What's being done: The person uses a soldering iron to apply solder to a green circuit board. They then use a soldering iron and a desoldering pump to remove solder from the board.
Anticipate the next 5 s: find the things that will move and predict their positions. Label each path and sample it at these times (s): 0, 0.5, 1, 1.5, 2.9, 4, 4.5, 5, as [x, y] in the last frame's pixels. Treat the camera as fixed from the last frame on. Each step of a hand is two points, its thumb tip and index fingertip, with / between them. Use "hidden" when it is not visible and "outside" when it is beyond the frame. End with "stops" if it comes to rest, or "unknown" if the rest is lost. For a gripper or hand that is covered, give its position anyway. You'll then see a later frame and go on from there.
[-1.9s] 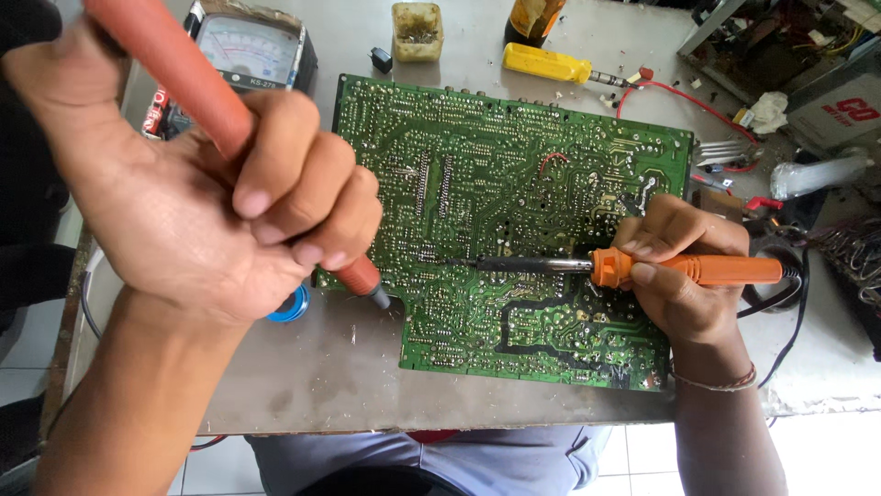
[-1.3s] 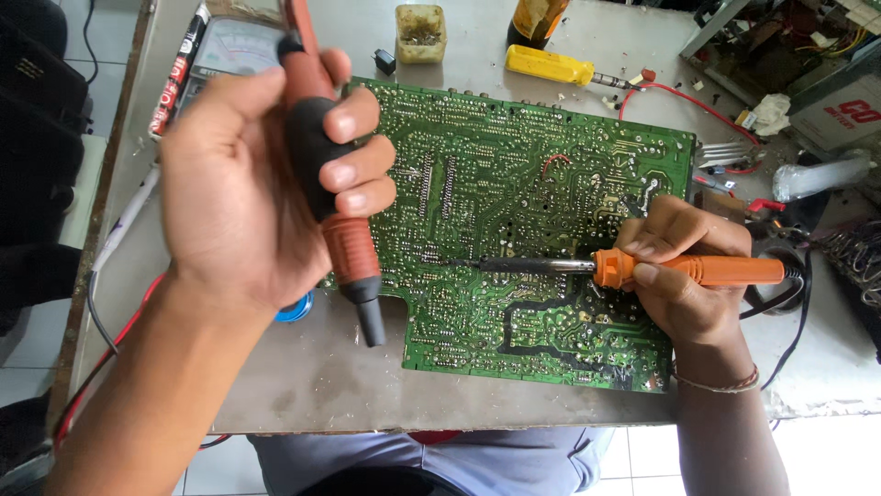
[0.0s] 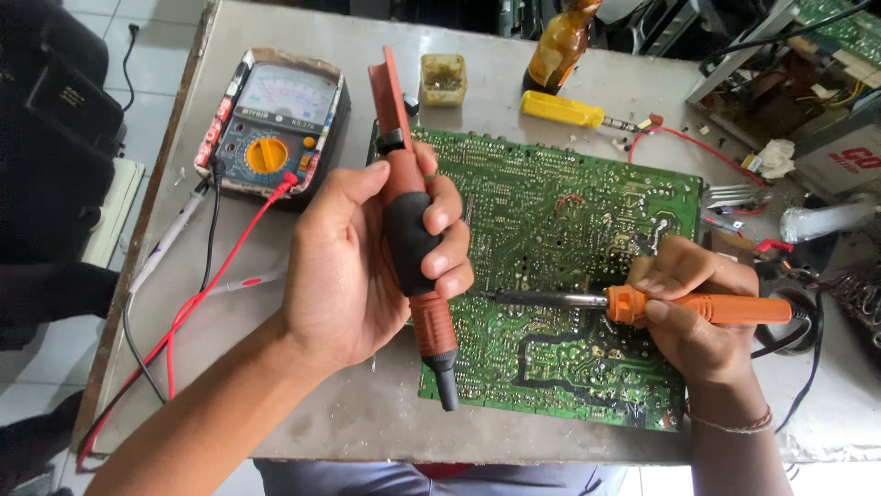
red and black desoldering pump: [410, 227] [383, 191] [298, 182] [388, 390] [378, 274] [350, 331] [356, 354] [380, 380]
left hand: [388, 169]/[427, 175] [322, 145]/[400, 187] [259, 124]/[334, 188] [457, 399]/[468, 348] [403, 311]/[435, 281] [368, 369]/[406, 326] [382, 395]/[417, 345] [412, 399]/[438, 364]

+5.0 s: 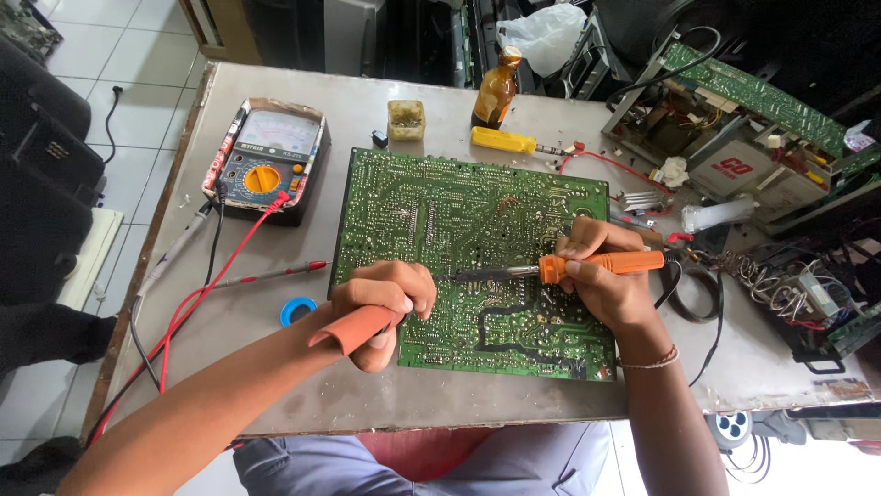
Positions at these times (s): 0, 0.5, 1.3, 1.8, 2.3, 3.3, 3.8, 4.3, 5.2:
red and black desoldering pump: [363, 325] [377, 342] [325, 194] [315, 197] [356, 219] [387, 312] [331, 153] [350, 178] [310, 191]
orange soldering iron: [553, 269] [562, 262] [559, 265] [558, 264] [557, 266] [569, 256] [556, 263] [551, 264] [549, 269]
left hand: [389, 336]/[408, 313] [405, 336]/[420, 319] [208, 172]/[327, 231] [309, 176]/[339, 194] [375, 243]/[393, 217] [424, 318]/[427, 296] [362, 155]/[364, 145] [363, 187]/[354, 183] [255, 141]/[301, 244]
right hand: [568, 268]/[576, 266] [577, 257]/[588, 256] [576, 257]/[587, 261] [573, 257]/[586, 261] [571, 263]/[581, 261] [586, 249]/[598, 252] [575, 261]/[582, 259] [569, 262]/[576, 260] [565, 263]/[579, 268]

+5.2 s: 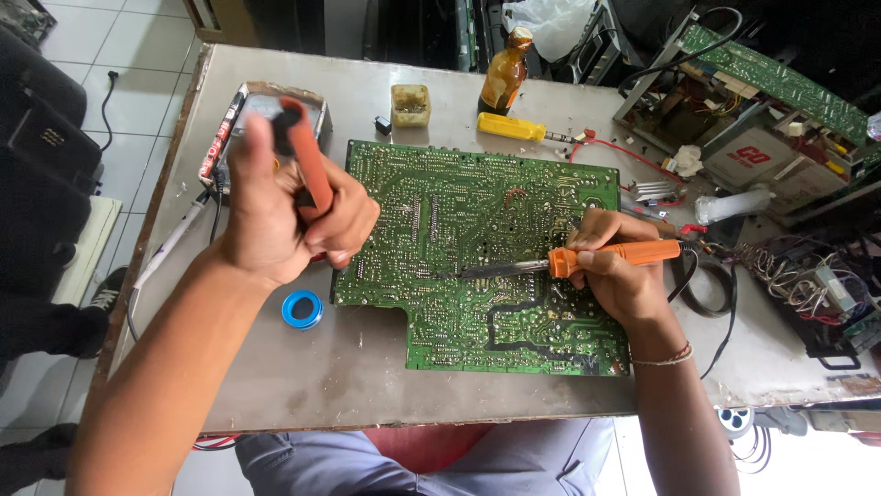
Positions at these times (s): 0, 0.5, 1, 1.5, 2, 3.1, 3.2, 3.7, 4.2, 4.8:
red and black desoldering pump: [314, 179] [369, 197] [396, 336] [399, 333] [376, 216] [345, 155] [342, 159] [347, 122] [356, 150] [369, 153]
orange soldering iron: [563, 262] [564, 261] [562, 260] [562, 261] [582, 246] [558, 241] [551, 232] [552, 245] stops
left hand: [253, 122]/[304, 236] [362, 190]/[410, 204] [435, 330]/[435, 316] [437, 326]/[437, 313] [389, 233]/[408, 217] [363, 190]/[356, 130] [358, 201]/[354, 142] [368, 123]/[366, 121] [360, 125]/[390, 149] [381, 139]/[403, 153]
right hand: [580, 256]/[595, 261] [581, 255]/[593, 258] [580, 258]/[589, 256] [580, 259]/[589, 258] [603, 240]/[614, 242] [579, 241]/[585, 234] [571, 229]/[575, 223] [563, 237]/[577, 234] [556, 241]/[571, 241] [561, 244]/[577, 248]

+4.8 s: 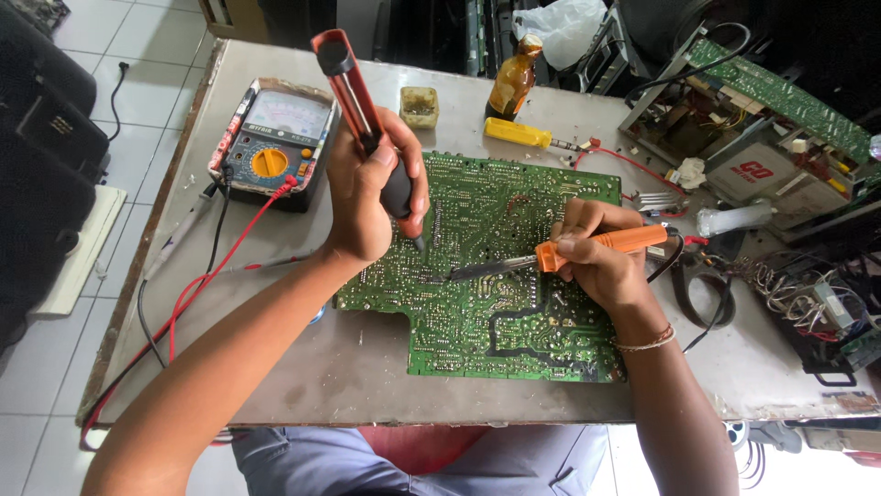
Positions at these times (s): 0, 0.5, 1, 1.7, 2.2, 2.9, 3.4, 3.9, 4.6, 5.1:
red and black desoldering pump: [379, 152] [398, 100] [404, 140] [87, 361] [20, 295] [311, 48] [273, 31] [336, 195] [391, 266] [365, 212]
red and black multimeter test leads: [190, 293] [190, 293] [190, 293] [151, 327] [91, 264] [224, 132] [295, 132] stops
left hand: [391, 138]/[412, 153] [411, 84]/[423, 96] [426, 143]/[439, 141] [165, 380]/[93, 395] [52, 296]/[25, 327] [305, 69]/[301, 67] [296, 10]/[265, 43] [364, 218]/[374, 207] [425, 280]/[446, 250] [379, 235]/[403, 219]

